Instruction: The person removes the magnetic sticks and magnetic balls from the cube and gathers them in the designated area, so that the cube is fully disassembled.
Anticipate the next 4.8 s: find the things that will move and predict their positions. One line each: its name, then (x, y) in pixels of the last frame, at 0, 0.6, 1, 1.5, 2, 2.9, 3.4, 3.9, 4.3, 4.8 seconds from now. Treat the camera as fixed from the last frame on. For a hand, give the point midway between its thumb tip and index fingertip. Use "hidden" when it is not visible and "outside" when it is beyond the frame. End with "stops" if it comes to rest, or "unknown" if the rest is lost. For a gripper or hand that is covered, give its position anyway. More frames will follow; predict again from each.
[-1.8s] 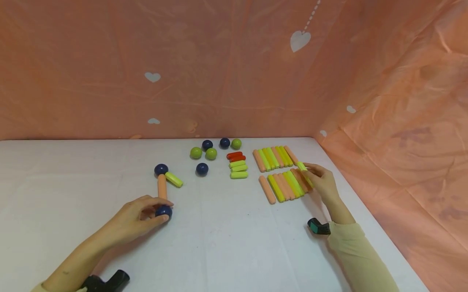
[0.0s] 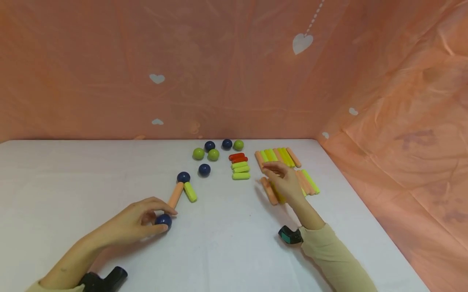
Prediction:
short yellow-green magnetic stick: (190, 191) (191, 192) (191, 192) (191, 191) (197, 185) (243, 179) stops
dark blue magnetic ball: (163, 222) (165, 223) (165, 222) (165, 222) (165, 223) (169, 225) (176, 227) (172, 227) stops
dark blue magnetic ball: (184, 178) (184, 178) (184, 178) (184, 178) (184, 178) (179, 178) (174, 179) (171, 179) stops
left hand: (170, 222) (171, 219) (171, 218) (171, 218) (171, 220) (173, 218) (176, 218) (168, 206) (164, 184) (170, 179)
right hand: (261, 168) (205, 179) (194, 181) (186, 187) (191, 184) (237, 180) (242, 179) (239, 175) (198, 198) (167, 226)

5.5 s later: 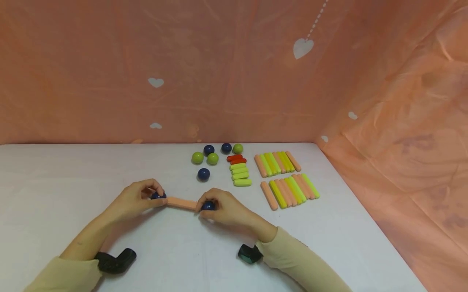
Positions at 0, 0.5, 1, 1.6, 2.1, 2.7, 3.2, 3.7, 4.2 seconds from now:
long peach magnetic stick: (183, 204) (192, 204) (191, 204) (192, 205) (192, 205) (192, 206) (194, 208) (196, 210) (219, 201)
dark blue magnetic ball: (208, 208) (216, 199) (217, 199) (223, 171) (217, 169) stops
dark blue magnetic ball: (158, 197) (165, 205) (166, 206) (165, 206) (165, 206) (165, 207) (167, 207) (171, 209) (173, 209)
left hand: (161, 199) (174, 205) stops
right hand: (196, 213) (204, 203) (202, 202) (215, 173) (212, 168) (212, 169) (203, 194) (196, 211) (216, 203)

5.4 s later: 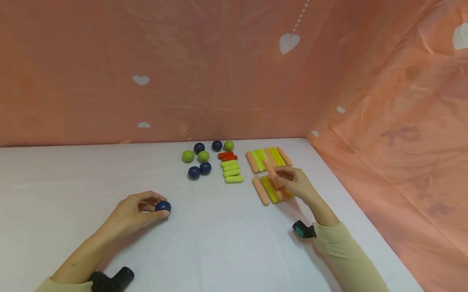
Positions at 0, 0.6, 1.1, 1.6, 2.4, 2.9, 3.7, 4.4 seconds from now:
long peach magnetic stick: (272, 173) (288, 171) (300, 171) (306, 177) hidden hidden (305, 178) (305, 178)
right hand: (271, 174) (286, 172) (299, 171) (303, 177) (294, 170) (278, 171) (250, 177) (224, 190)

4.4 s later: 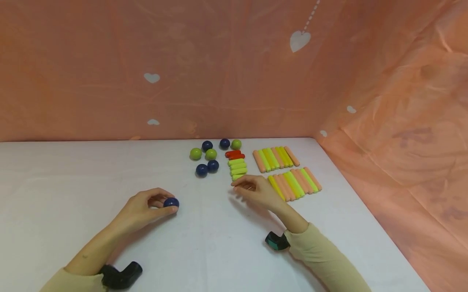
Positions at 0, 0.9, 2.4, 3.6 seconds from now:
dark blue magnetic ball: (171, 204) (198, 197) (200, 199) (210, 181)
left hand: (173, 204) (199, 198) (152, 204) (152, 205)
right hand: (231, 189) (227, 192) (197, 198) (208, 179)

